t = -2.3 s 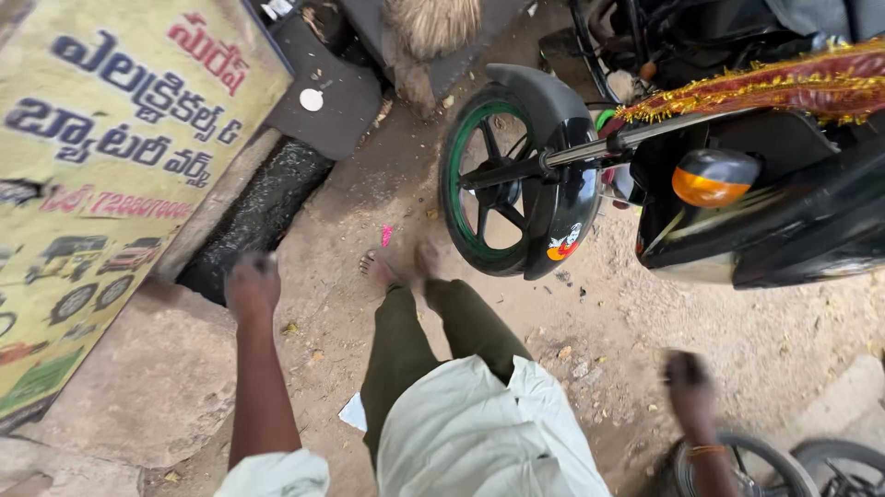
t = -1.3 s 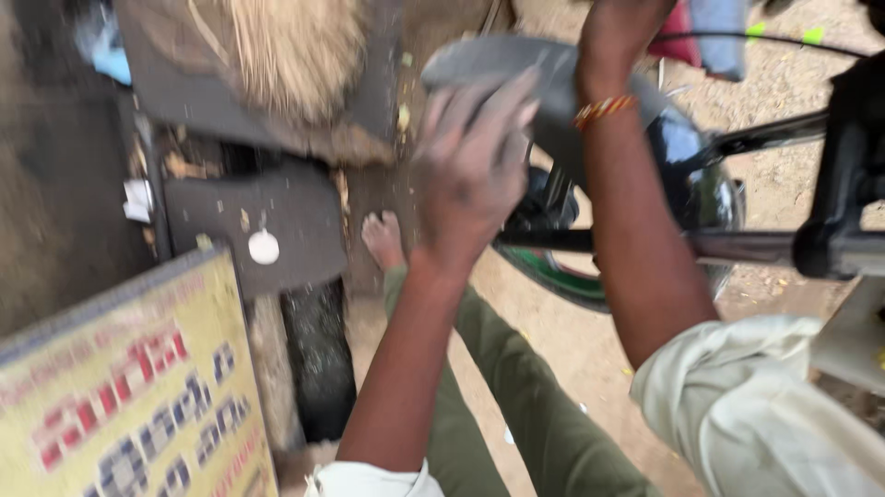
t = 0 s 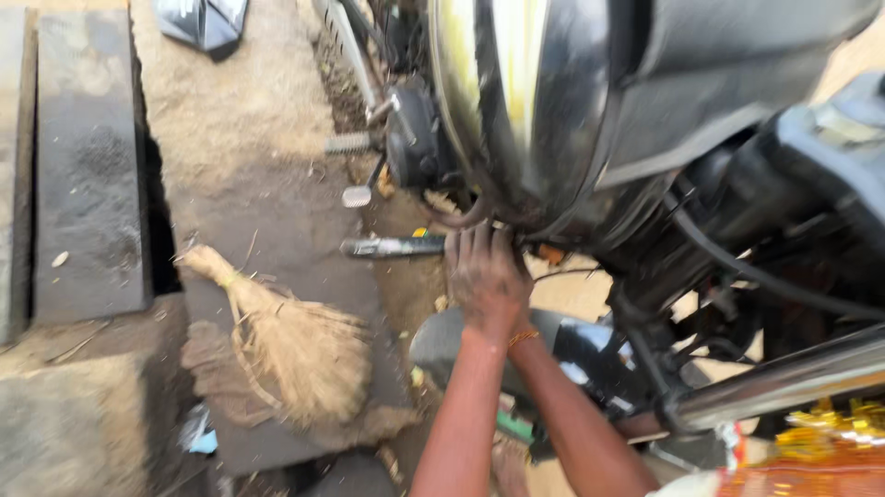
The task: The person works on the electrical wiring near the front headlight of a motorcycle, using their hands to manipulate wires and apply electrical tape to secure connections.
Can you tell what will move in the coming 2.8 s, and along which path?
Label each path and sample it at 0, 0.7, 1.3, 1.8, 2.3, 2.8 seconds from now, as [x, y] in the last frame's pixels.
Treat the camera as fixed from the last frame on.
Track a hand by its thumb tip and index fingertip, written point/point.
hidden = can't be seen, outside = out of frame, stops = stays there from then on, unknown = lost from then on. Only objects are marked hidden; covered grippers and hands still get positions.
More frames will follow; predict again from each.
black rubbery tape strip: hidden hidden [450, 261] [463, 283] hidden hidden
left hand: [508, 240]/[502, 223] [480, 275]/[481, 243] [441, 234]/[442, 219] [468, 245]/[463, 238] [440, 220]/[435, 213] [436, 227]/[434, 217]
right hand: [477, 273]/[467, 250] [473, 301]/[479, 285] [509, 264]/[497, 246] [462, 267]/[471, 247] [471, 266]/[479, 258] [470, 257]/[475, 259]

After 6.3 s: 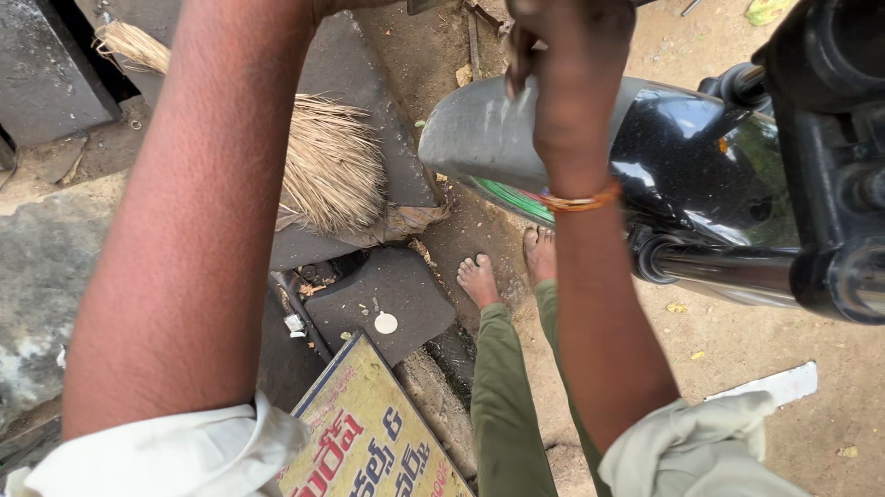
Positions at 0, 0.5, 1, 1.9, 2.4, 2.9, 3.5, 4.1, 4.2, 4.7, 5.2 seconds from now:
black rubbery tape strip: hidden hidden hidden hidden hidden hidden [435, 66] [404, 132] [401, 150] [400, 200] [398, 225]
right hand: outside/[532, 26] outside/[472, 12] [462, 93]/[473, 107] outside/[494, 0] unknown

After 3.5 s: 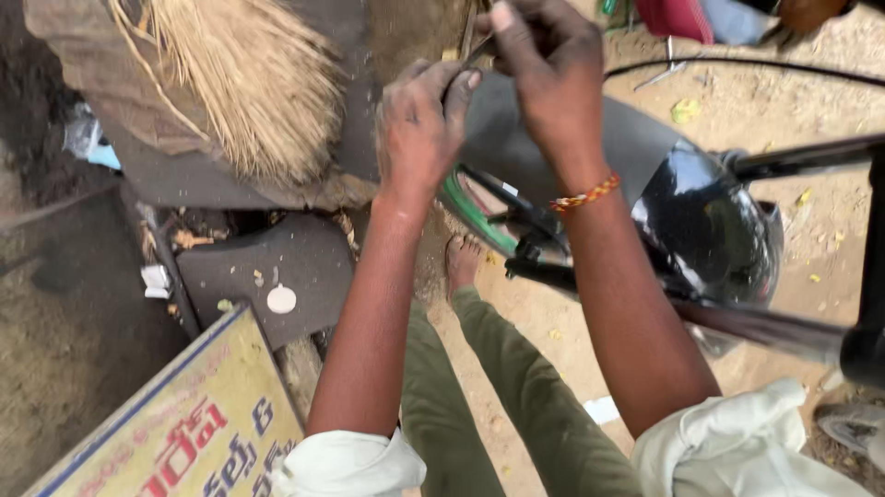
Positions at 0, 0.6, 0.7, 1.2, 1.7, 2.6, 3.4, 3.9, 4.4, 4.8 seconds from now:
black rubbery tape strip: [478, 52] [410, 110] [401, 129] [381, 180] [382, 211] [419, 273] [637, 229] [691, 231] [766, 225] [788, 250]
left hand: [466, 71]/[455, 65] [405, 130]/[404, 125] [398, 145]/[396, 139] [371, 189]/[372, 182] [373, 196]/[389, 182] [410, 252]/[409, 231] [582, 219]/[574, 218] [660, 235]/[642, 210] [734, 269]/[785, 235] [837, 280]/[814, 260]
right hand: [498, 15]/[491, 20] [642, 9]/[649, 20] outside/[703, 13] outside/[735, 30] outside/[731, 20] [645, 258]/[617, 244] [628, 231]/[626, 218] [659, 234]/[743, 206] [771, 235]/[785, 221] [759, 235]/[775, 221]

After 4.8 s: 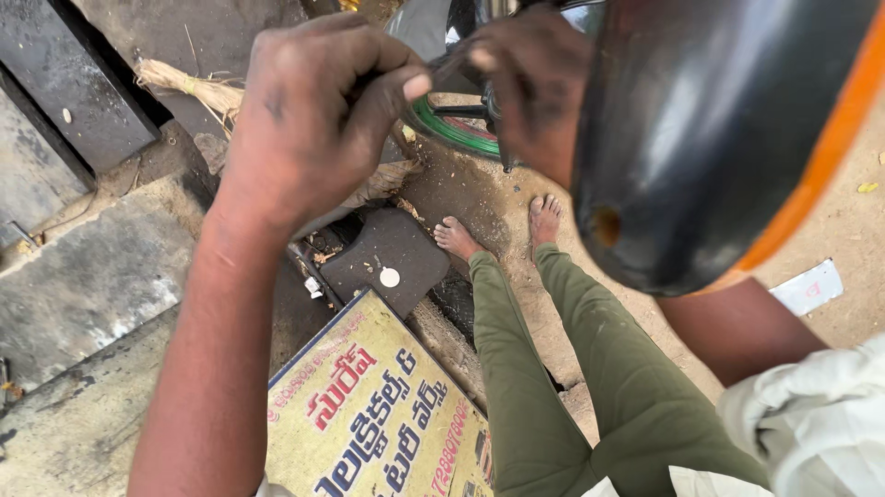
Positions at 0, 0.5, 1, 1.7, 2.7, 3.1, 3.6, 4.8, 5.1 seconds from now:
black rubbery tape strip: [445, 69] [430, 78] [443, 98] [464, 97] [460, 123] [454, 88] [440, 106] [509, 126] [547, 126]
left hand: [414, 76]/[399, 72] [408, 67]/[388, 85] [448, 155]/[419, 86] [435, 116]/[419, 97] [442, 147]/[440, 112] [426, 129]/[417, 96] [435, 107]/[437, 86] [476, 133]/[517, 65] [537, 163]/[581, 119]
right hand: [476, 66]/[473, 51] [466, 90]/[454, 76] [496, 97]/[496, 87] [483, 124]/[491, 106] [473, 134]/[473, 83] [509, 80]/[513, 74] [440, 148]/[441, 136] [541, 174]/[539, 139] [555, 183]/[552, 139]

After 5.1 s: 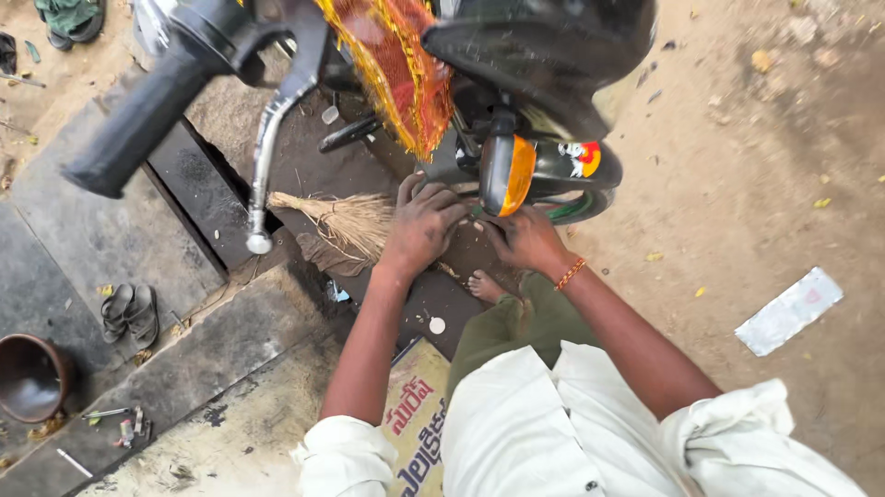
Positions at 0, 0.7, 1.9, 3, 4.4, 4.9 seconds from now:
black rubbery tape strip: [470, 210] hidden [436, 191] [428, 192] hidden hidden
left hand: [462, 222]/[472, 206] [417, 206]/[414, 192] [419, 200]/[412, 193] [417, 189]/[419, 178] [400, 174]/[400, 154] [393, 203]/[393, 194]
right hand: [487, 232]/[481, 215] [471, 206]/[478, 186] [455, 190]/[460, 186] [426, 202]/[434, 213] [421, 186]/[424, 177] [413, 203]/[418, 194]

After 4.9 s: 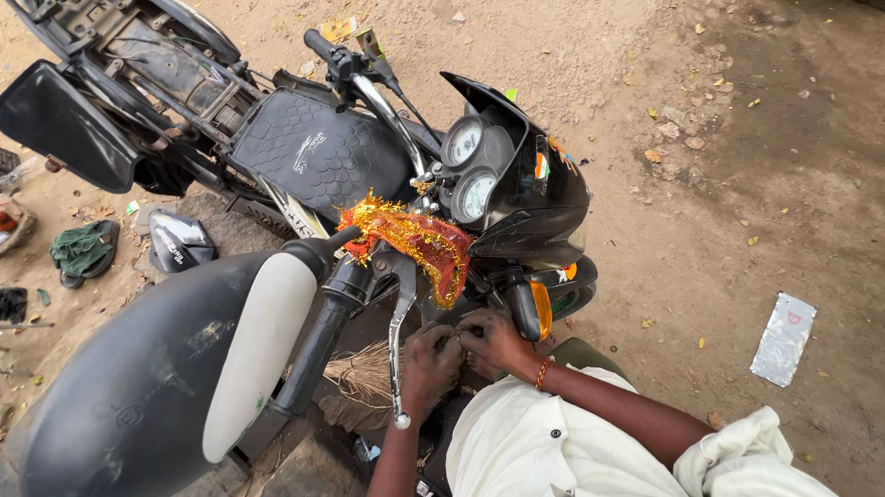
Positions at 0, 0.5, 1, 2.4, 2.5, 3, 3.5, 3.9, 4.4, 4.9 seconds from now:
black rubbery tape strip: hidden hidden hidden [452, 322] [451, 323] [454, 322] [484, 319] [491, 315] [496, 334] [498, 336]
left hand: [456, 341]/[455, 334] [449, 344]/[451, 341] [446, 337]/[449, 334] [440, 331]/[439, 319] [443, 331]/[439, 319] [453, 310]/[451, 305] [467, 339]/[469, 334] [475, 340]/[478, 334] [487, 336]/[481, 329] [483, 331]/[483, 323]
right hand: [463, 336]/[462, 328] [455, 344]/[461, 335] [452, 335]/[459, 327] [463, 319]/[458, 308] [463, 319]/[460, 310] [462, 332]/[458, 324] [499, 327]/[500, 320] [509, 331]/[516, 333] [505, 335]/[503, 333] [508, 337]/[505, 328]

